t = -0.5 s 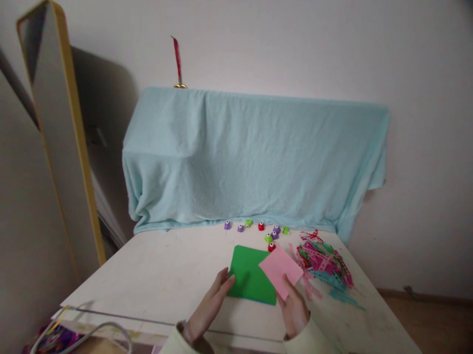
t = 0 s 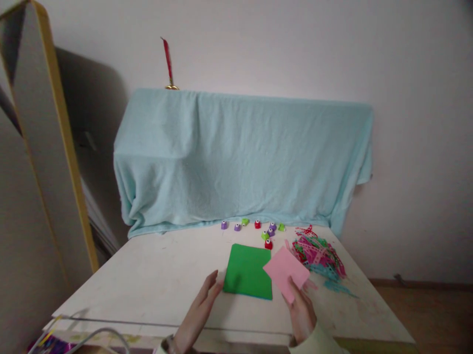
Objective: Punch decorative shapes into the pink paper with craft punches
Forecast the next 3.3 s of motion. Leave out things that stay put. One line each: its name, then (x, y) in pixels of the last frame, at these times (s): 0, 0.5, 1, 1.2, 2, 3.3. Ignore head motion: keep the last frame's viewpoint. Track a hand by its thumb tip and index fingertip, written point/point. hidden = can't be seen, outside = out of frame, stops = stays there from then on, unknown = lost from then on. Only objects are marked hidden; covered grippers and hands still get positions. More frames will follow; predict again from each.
pink square paper: (286, 273) (251, 296) (250, 300) (247, 302) (239, 306) (245, 318)
left hand: (221, 280)/(218, 272) (245, 296)/(249, 310) (240, 300)/(247, 312) (239, 300)/(244, 316) (228, 302)/(224, 322) (229, 320)/(229, 318)
right hand: (290, 280)/(283, 276) (263, 303)/(255, 298) (268, 284)/(266, 283) (269, 282)/(266, 283) (273, 290)/(266, 286) (273, 290)/(268, 293)

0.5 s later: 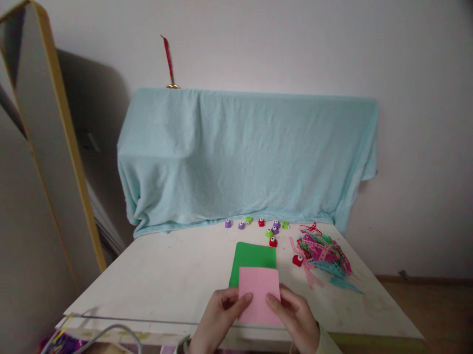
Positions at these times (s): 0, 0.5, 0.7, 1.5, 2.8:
pink square paper: (259, 294) (258, 298) (255, 299) (247, 304) (253, 316)
left hand: (253, 294)/(257, 308) (249, 298)/(255, 310) (247, 298)/(252, 313) (237, 300)/(233, 320) (238, 318)/(237, 315)
right hand: (271, 300)/(263, 296) (276, 281)/(274, 281) (276, 280)/(273, 281) (281, 287)/(274, 284) (280, 288)/(276, 291)

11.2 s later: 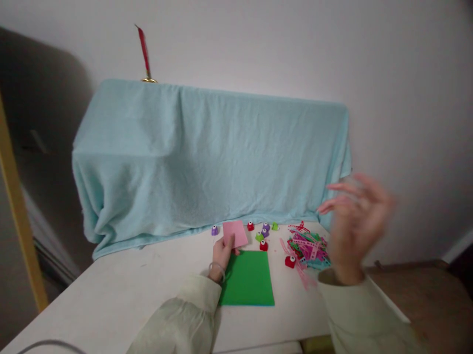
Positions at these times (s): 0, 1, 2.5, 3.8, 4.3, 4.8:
pink square paper: (235, 234) (239, 240) (244, 239) (244, 246) (244, 249) (244, 251)
red craft punch: (264, 246) (267, 228) (257, 234) (254, 239) (254, 243) (254, 245)
left hand: (235, 236)/(237, 248) (240, 238)/(238, 248) (241, 239)/(242, 234) (238, 240)/(241, 243) (241, 240)/(242, 246) (242, 243)/(241, 250)

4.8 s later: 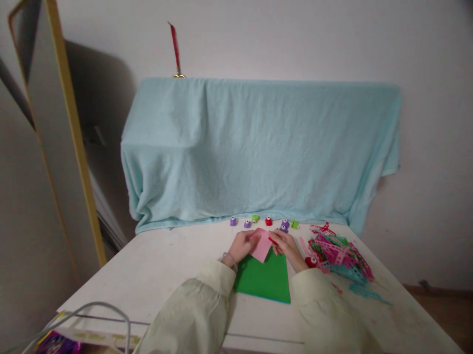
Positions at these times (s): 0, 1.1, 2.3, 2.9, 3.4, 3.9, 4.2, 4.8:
pink square paper: (261, 245) (259, 243) (257, 232) stops
red craft punch: (272, 240) (272, 241) (273, 236) (273, 235) (273, 237) (285, 236) stops
left hand: (260, 236)/(258, 243) (256, 230)/(260, 235) (261, 235)/(262, 236) (260, 234)/(259, 234) (259, 234)/(258, 238) (258, 233)/(258, 242) (259, 234)/(258, 245) (260, 234)/(260, 235)
right hand: (270, 234)/(270, 240) (272, 234)/(270, 239) (279, 227)/(268, 231) (276, 229)/(271, 228) (275, 231)/(272, 228) (285, 228)/(278, 228) (275, 233)/(274, 230) (274, 233)/(273, 232)

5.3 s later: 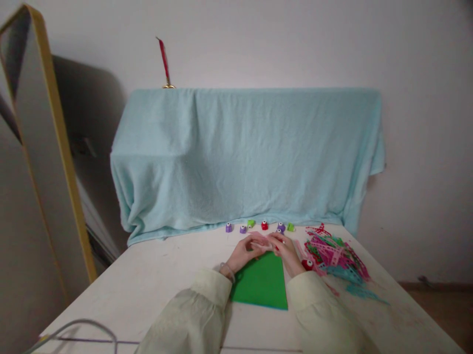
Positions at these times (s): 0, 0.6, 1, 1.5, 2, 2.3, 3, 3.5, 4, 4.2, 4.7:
pink square paper: (260, 243) (258, 235) (256, 231) (262, 232) (262, 228) (263, 225) (262, 224) (255, 235) (255, 237) stops
red craft punch: (280, 242) (274, 244) (275, 244) (276, 243) (277, 242) (276, 241) (277, 242) (273, 246) (268, 249) stops
left hand: (264, 250)/(264, 243) (258, 243)/(260, 245) (257, 243)/(258, 245) (261, 247)/(262, 247) (259, 244)/(259, 244) stops

